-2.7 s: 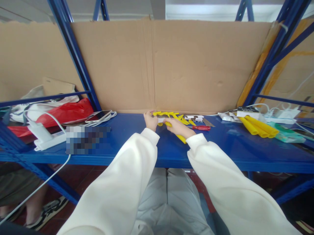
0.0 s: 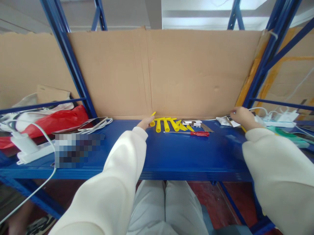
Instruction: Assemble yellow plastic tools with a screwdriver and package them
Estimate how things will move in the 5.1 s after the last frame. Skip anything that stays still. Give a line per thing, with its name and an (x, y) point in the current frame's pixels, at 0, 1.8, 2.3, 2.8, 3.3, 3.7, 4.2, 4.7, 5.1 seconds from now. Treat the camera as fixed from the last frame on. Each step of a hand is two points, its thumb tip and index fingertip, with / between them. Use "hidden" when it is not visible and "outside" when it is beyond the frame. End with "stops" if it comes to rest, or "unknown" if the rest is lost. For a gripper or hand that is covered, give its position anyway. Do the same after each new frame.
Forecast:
yellow plastic scraper handle: (152, 121) (158, 129) (158, 129) (159, 131) stops
metal scraper blade: hidden (206, 128) (206, 127) (188, 115) (172, 126) (170, 126) (170, 129) stops
left hand: (156, 117)/(154, 118) (165, 129)/(163, 128) (165, 131)/(163, 131) (166, 132)/(163, 131) (166, 133)/(164, 133) (166, 132)/(163, 131) (166, 132)/(164, 132) (166, 133)/(164, 132) (165, 133)/(165, 129)
right hand: (232, 113)/(228, 112) (206, 129)/(210, 126) (206, 130)/(210, 128) (191, 118)/(190, 119) (171, 130)/(174, 130) (169, 129)/(174, 129) (170, 131)/(172, 132) stops

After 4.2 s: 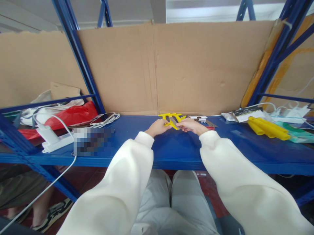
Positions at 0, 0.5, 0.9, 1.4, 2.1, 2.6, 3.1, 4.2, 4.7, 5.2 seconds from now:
yellow plastic clamp plate: hidden hidden hidden hidden (187, 122) (187, 122) (187, 122) (187, 122) (188, 120) (193, 113)
left hand: (172, 127)/(169, 127) (171, 127)/(169, 126) (171, 128)/(170, 124) (173, 127)/(178, 124) (174, 127)/(179, 124) (172, 126)/(175, 123) (173, 128)/(177, 124) stops
right hand: (175, 125)/(178, 127) (175, 127)/(178, 128) (175, 128)/(178, 127) (176, 122)/(178, 123) (186, 116)/(185, 119) (189, 124)/(189, 124) (187, 125)/(189, 125) unknown

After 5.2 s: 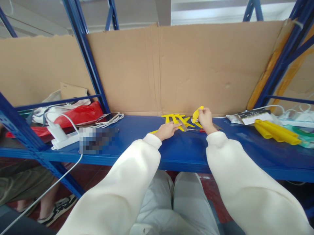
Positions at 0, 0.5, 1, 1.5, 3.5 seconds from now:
metal scraper blade: (183, 126) (183, 126) (183, 127) hidden (188, 131)
yellow plastic clamp plate: (197, 114) (191, 118) (186, 120) (182, 123) (184, 129)
left hand: (177, 128)/(182, 124) (177, 128)/(182, 124) (176, 128)/(178, 118) (177, 129)/(178, 118) (179, 130)/(185, 126)
right hand: (198, 109)/(197, 110) (190, 119)/(189, 117) (183, 117)/(186, 118) (179, 122)/(184, 123) (205, 124)/(201, 124)

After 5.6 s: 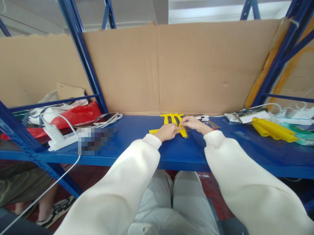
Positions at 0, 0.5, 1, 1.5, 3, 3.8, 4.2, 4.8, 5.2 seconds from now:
yellow plastic clamp plate: (183, 131) (183, 131) (183, 131) (183, 132) (179, 128) (178, 126) stops
left hand: (178, 131)/(182, 129) (178, 132)/(182, 129) (179, 132)/(182, 129) (179, 131)/(182, 129) (175, 130)/(176, 122) stops
right hand: (182, 125)/(181, 126) (182, 126)/(182, 127) (182, 126)/(181, 126) (182, 124)/(179, 122) (177, 128)/(177, 128) (186, 121)/(186, 121) (209, 123)/(208, 123) (209, 124)/(206, 124) (205, 125)/(204, 127)

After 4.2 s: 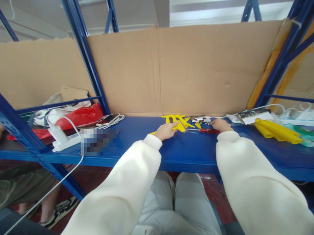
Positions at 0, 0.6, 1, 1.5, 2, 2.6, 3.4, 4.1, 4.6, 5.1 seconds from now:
yellow plastic scraper handle: (167, 130) (167, 130) (167, 130) (168, 130) (167, 127) (175, 130) (173, 131) (171, 130) stops
yellow plastic clamp plate: (180, 127) (180, 127) (180, 126) (181, 126) (179, 122) (183, 118) (179, 119) (175, 118) stops
left hand: (176, 130)/(178, 122) (176, 130)/(178, 122) (176, 130)/(178, 122) (176, 130)/(178, 122) (175, 126)/(177, 118) (183, 125)/(184, 123) (181, 126)/(181, 124) (178, 124)/(177, 122) stops
right hand: (211, 124)/(210, 124) (211, 125)/(208, 125) (207, 126)/(206, 128) (209, 127)/(206, 128) (208, 123)/(204, 123) (188, 118)/(188, 121) (184, 122)/(184, 124) (188, 119)/(189, 119) (196, 133)/(201, 132) (200, 131)/(204, 129)

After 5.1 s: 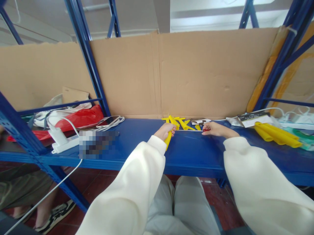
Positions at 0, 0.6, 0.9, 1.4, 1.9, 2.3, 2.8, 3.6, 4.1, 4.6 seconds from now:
right hand: (200, 134)/(204, 132) (202, 131)/(207, 129) (202, 130)/(207, 128) (201, 130)/(207, 128) (200, 131)/(206, 130) (198, 129)/(203, 129) (198, 128)/(198, 129) (197, 132)/(201, 131) stops

